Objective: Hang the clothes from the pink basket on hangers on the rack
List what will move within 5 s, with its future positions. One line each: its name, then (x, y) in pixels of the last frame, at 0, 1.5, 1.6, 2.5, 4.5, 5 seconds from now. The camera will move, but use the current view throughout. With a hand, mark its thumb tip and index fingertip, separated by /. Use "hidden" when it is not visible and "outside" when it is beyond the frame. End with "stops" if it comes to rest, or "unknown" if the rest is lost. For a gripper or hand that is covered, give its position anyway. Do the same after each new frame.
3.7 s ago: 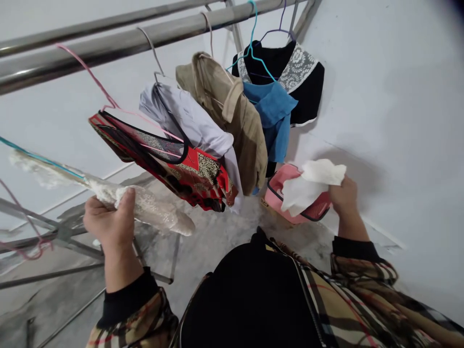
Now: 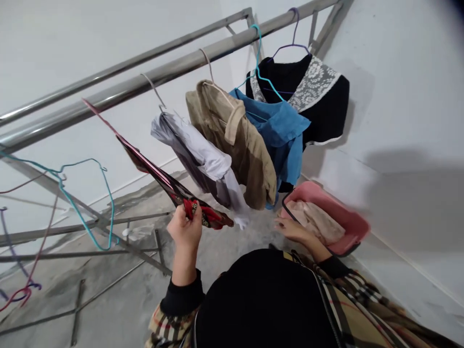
red patterned top: (185, 201) (311, 218) (345, 201) (349, 224) (349, 224) hidden
pale lavender shirt: (203, 164) (206, 162) (207, 158) (204, 168) hidden (316, 211)
left hand: (195, 204)/(193, 210) (226, 173)/(190, 152) (227, 168)/(192, 148) (214, 180)/(206, 176) (259, 139)/(227, 115) (267, 127)/(245, 120)
right hand: (276, 227)/(272, 223) (331, 207)/(327, 206) (373, 193)/(370, 190) (287, 225)/(282, 220) unknown

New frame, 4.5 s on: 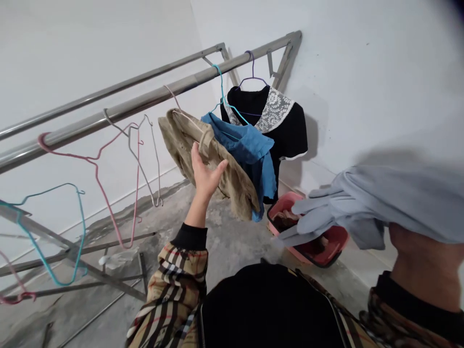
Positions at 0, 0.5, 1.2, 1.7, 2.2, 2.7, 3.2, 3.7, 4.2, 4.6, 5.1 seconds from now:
khaki shirt: (210, 162) (213, 157) (206, 165) (200, 178) (211, 182) (217, 181) (289, 210) (330, 201) (308, 217) stops
blue blouse: (250, 155) (250, 155) (250, 155) (250, 155) (250, 155) (250, 155) (250, 155) (248, 161) (244, 158) (240, 165) (240, 175)
left hand: (227, 162)/(196, 142) (235, 149)/(217, 144) (215, 174)/(213, 179) (192, 194)/(194, 194) (208, 190)/(209, 187) (207, 172)/(209, 170) (296, 216)/(291, 210) (270, 144)/(244, 128) (259, 149)/(249, 154) (242, 164)/(243, 165) (233, 170)/(236, 169)

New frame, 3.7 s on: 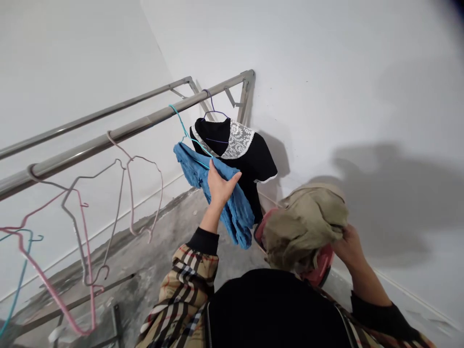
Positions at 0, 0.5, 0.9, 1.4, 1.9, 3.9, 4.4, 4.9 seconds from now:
khaki shirt: (304, 227) (291, 240) (291, 240) (291, 240) (291, 240) (291, 240) (291, 240) hidden
blue blouse: (221, 191) (216, 190) (213, 196) (215, 208) (215, 205) hidden hidden (291, 238)
left hand: (239, 173)/(212, 159) (230, 180)/(220, 185) (215, 196)/(216, 197) (205, 205)/(208, 203) (204, 206)/(206, 207) unknown
right hand: (320, 227)/(315, 224) (283, 256)/(278, 249) (277, 253)/(272, 247) (274, 257)/(269, 251) (274, 259)/(268, 254) unknown

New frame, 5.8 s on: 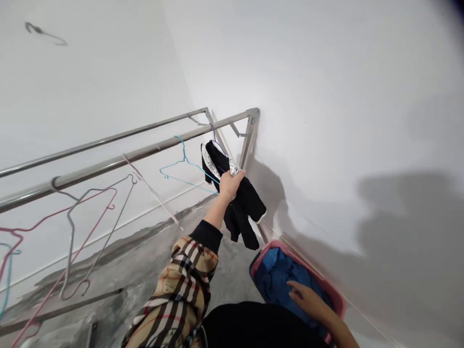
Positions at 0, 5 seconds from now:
black top with white lace collar: (233, 193) outside
right hand: (291, 294)/(280, 285) outside

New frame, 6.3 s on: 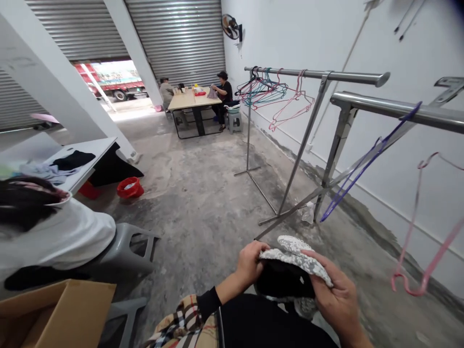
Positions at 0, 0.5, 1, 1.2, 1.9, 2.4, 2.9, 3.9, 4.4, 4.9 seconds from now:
black top with white lace collar: (290, 273) (275, 260) (252, 242) (251, 244) (230, 236) (234, 228) (255, 227) (268, 257) (259, 236) (258, 238)
purple hanger: (366, 164) (366, 164) (366, 164) (366, 164) (364, 166) (335, 235) (307, 304) (299, 304) (305, 256) (293, 256)
left hand: (263, 262)/(271, 255) (250, 244)/(254, 243) (236, 201)/(236, 199) (244, 208)/(243, 209) (236, 219)/(231, 221) (240, 208)/(237, 210) (266, 207)/(263, 209) (268, 258)/(274, 255) (269, 228)/(280, 223) (264, 224)/(272, 219)
right hand: (308, 268)/(299, 256) (305, 252)/(302, 239) (279, 261)/(275, 247) (291, 258)/(293, 248) (341, 176)/(343, 174) unknown

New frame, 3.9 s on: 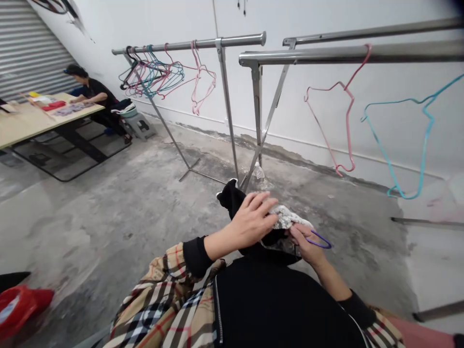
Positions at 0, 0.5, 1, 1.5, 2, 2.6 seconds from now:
black top with white lace collar: (270, 224) (255, 214) (252, 217) (264, 217) (266, 220) (253, 222)
purple hanger: (308, 235) (290, 200) (283, 207) (267, 203) (258, 219) (256, 198)
left hand: (273, 225)/(275, 218) (258, 201)/(263, 190) (252, 201)/(255, 192) (236, 205)/(235, 195) (231, 217)/(230, 206) (218, 205)/(216, 196)
right hand: (289, 226)/(287, 239) (310, 218)/(305, 216) (285, 219)/(283, 215) (309, 217)/(309, 213) (314, 221)/(314, 215) (321, 229)/(319, 207)

